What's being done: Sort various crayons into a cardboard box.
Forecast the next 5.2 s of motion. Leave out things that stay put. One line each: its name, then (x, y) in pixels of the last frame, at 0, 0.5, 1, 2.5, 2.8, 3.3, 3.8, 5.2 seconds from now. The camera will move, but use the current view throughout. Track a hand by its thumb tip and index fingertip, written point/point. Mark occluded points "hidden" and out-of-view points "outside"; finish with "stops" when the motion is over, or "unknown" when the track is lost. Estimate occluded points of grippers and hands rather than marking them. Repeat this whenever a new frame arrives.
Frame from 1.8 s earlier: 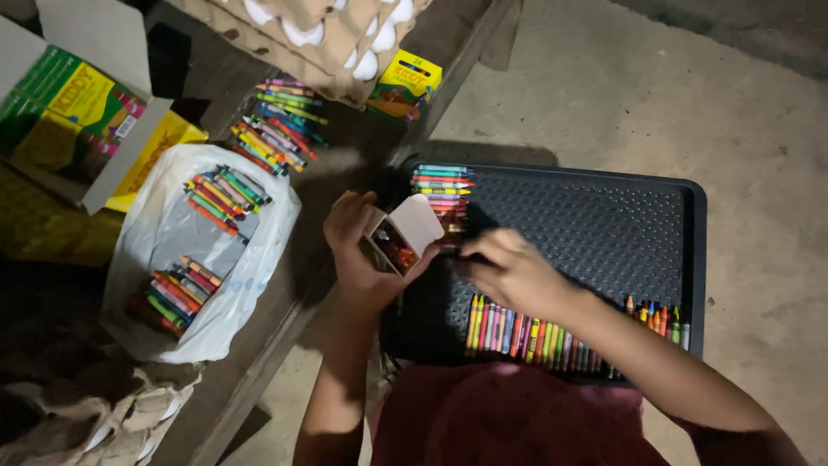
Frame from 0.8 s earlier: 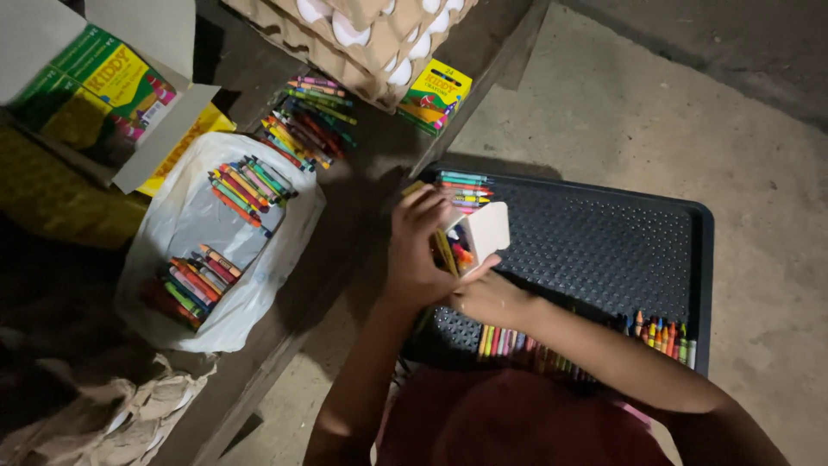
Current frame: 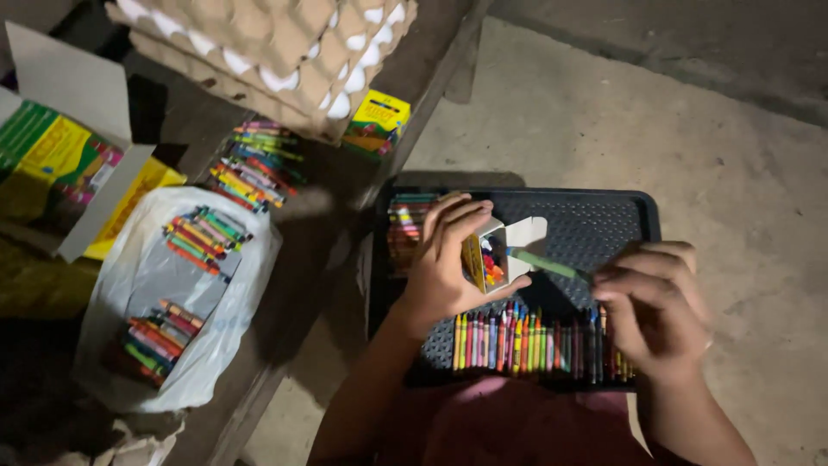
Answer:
open yellow crayon box: (486, 254) (495, 248) (502, 247) (493, 245) (488, 244) (487, 253) (488, 254) (482, 248)
yellow-green and peach crayons: (459, 342) (459, 342) (459, 342) (459, 342) (459, 342) (459, 342) (459, 342) (447, 320)
left hand: (523, 276)/(485, 211) (522, 272)/(498, 203) (530, 268)/(512, 207) (518, 268)/(492, 201) (515, 269)/(483, 201) (515, 280)/(486, 210) (518, 284)/(490, 212) (513, 276)/(483, 201)
right hand: (599, 280)/(606, 278) (573, 284)/(576, 288) (528, 255)/(530, 236) (554, 266)/(567, 259) (497, 310)/(491, 301) (484, 335)/(461, 326) (478, 330)/(466, 325) (473, 306)/(464, 293)

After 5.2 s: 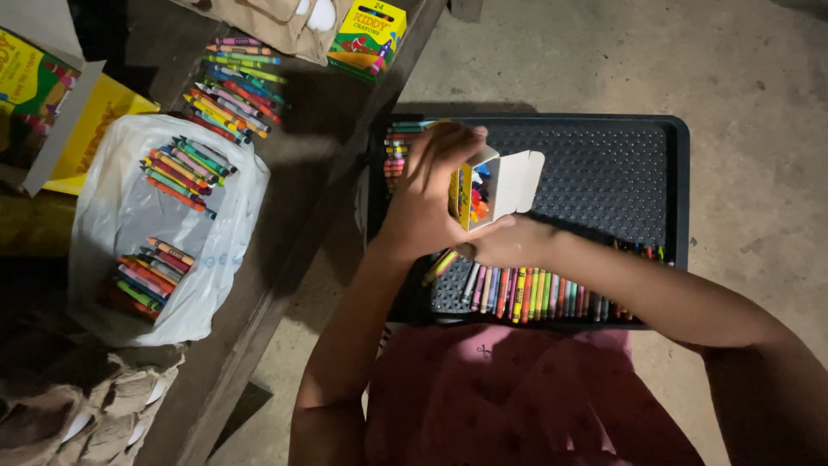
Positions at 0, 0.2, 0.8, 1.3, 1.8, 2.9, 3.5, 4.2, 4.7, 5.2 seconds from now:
open yellow crayon box: (476, 189) (480, 190) (478, 191) (479, 190) (478, 191) (477, 188) (479, 189) (486, 196) (492, 203) (495, 205)
yellow-green and peach crayons: (440, 268) (448, 275) (454, 269) (467, 250) (551, 233) (531, 167) (526, 170) (519, 186) (524, 199) hidden
left hand: (510, 220)/(478, 134) (511, 222)/(482, 134) (514, 223)/(481, 141) (512, 220)/(482, 134) (508, 220)/(480, 137) (506, 210)/(476, 138) (517, 212)/(483, 137) (518, 218)/(490, 147) (522, 228)/(501, 156) (520, 237)/(504, 157)
right hand: (468, 253)/(459, 241) (476, 260)/(473, 250) (470, 253)/(464, 243) (507, 235)/(503, 220) (563, 259)/(545, 242) (547, 216)/(548, 191) (537, 214)/(545, 201) (521, 244)/(514, 230) (518, 213)/(519, 200) (510, 223)/(525, 216)

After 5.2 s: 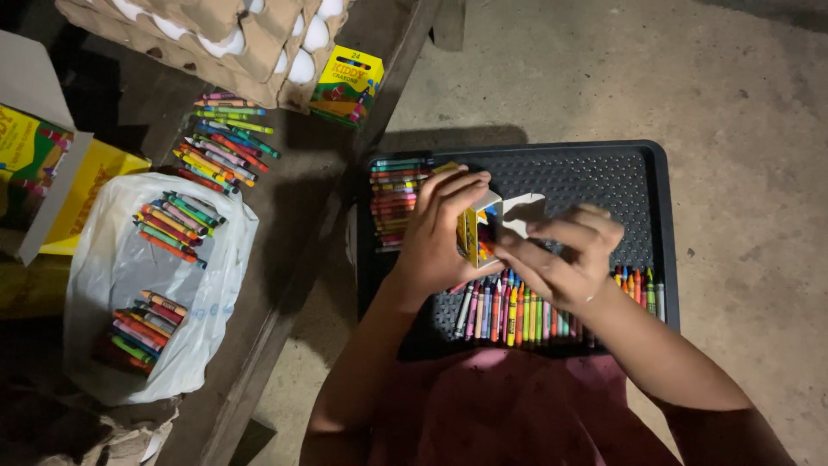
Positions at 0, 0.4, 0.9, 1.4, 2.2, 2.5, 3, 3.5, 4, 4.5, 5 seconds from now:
open yellow crayon box: (479, 230) (469, 221) (465, 223) (471, 222) (480, 219) (479, 218) (479, 220) (476, 213) (467, 216) (471, 223) (473, 226)
red and magenta crayons: (461, 285) (461, 285) (461, 285) (489, 263) (533, 227) (507, 210) (493, 214) hidden hidden hidden hidden
left hand: (507, 259)/(482, 186) (506, 249)/(466, 175) (501, 251)/(461, 176) (509, 250)/(470, 174) (517, 243)/(473, 169) (510, 240)/(476, 167) (509, 233)/(478, 170) (504, 234)/(475, 165) (504, 243)/(461, 169) (510, 252)/(469, 173) (510, 258)/(474, 172)
right hand: (494, 248)/(506, 241) (525, 239)/(542, 226) (501, 272)/(490, 254) (506, 262)/(499, 239) (568, 242)/(582, 233) (519, 232)/(531, 221) (499, 205)/(508, 189) (504, 204)/(507, 187) (559, 199)/(566, 196) (500, 265)/(485, 244) (476, 302)/(466, 293)

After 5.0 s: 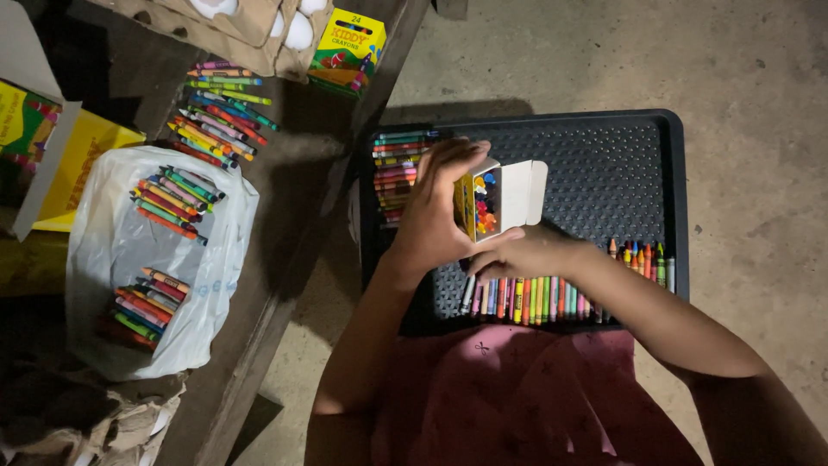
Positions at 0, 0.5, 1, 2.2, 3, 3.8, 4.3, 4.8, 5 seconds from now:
open yellow crayon box: (481, 203) (490, 205) (494, 206) (509, 203) (552, 222) (560, 227) (562, 239) stops
white and pink crayons: (472, 293) (468, 296) (468, 299) (575, 272) (665, 262) (733, 236) (715, 244) hidden hidden
left hand: (519, 236)/(483, 146) (526, 239)/(491, 154) (526, 239)/(497, 156) (548, 232)/(505, 146) (584, 246)/(565, 169) (591, 240)/(577, 171) (587, 266)/(591, 185) (591, 272)/(589, 180) (592, 273)/(591, 185)
right hand: (481, 282)/(471, 274) (478, 283)/(475, 275) (474, 287)/(469, 277) (585, 281)/(582, 266) (598, 291)/(619, 298) (615, 272)/(633, 238) (593, 263)/(610, 253) (594, 240)/(627, 237) (590, 254)/(608, 243)

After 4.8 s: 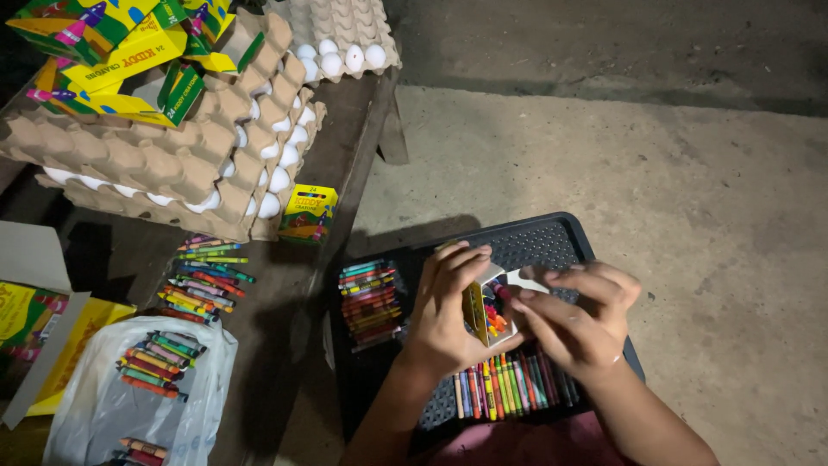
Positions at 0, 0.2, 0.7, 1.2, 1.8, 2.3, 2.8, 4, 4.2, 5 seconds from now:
open yellow crayon box: (489, 308) (490, 311) (483, 305) (526, 299) (561, 311) (552, 313) (554, 318) (608, 324) (608, 329) (590, 340)
left hand: (523, 330)/(485, 257) (524, 331)/(488, 260) (515, 319)/(479, 258) (574, 321)/(516, 261) (610, 297)/(542, 288) (604, 294)/(531, 285) (603, 299)/(531, 299) (640, 364)/(576, 306) (631, 374)/(568, 326) (608, 368)/(555, 337)
right hand: (512, 302)/(530, 295) (513, 314)/(518, 303) (496, 313)/(493, 287) (558, 300)/(550, 274) (635, 307)/(551, 288) (614, 299)/(545, 284) (621, 308)/(552, 291) (700, 269)/(611, 290) (683, 266)/(614, 295) (667, 288)/(600, 313)

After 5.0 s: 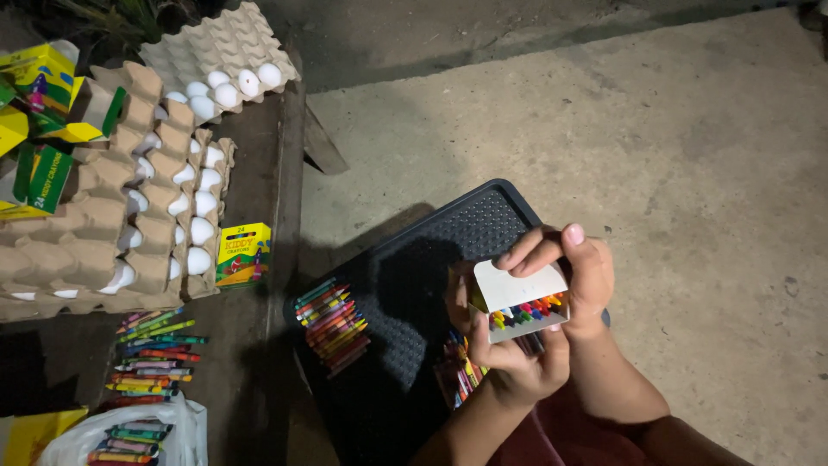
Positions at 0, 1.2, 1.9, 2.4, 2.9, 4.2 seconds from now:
open yellow crayon box: (523, 302) (465, 301) (462, 302) (463, 300) (467, 298) (470, 293)
left hand: (549, 321)/(485, 311) (474, 297)/(407, 293) (470, 296)/(406, 292) (473, 294)/(409, 293) (481, 300)/(419, 292) (483, 299)/(422, 288)
right hand: (578, 230)/(527, 271) (501, 307)/(498, 284) (490, 311)/(477, 299) (491, 313)/(472, 308) (482, 318)/(466, 316) (483, 318)/(465, 307)

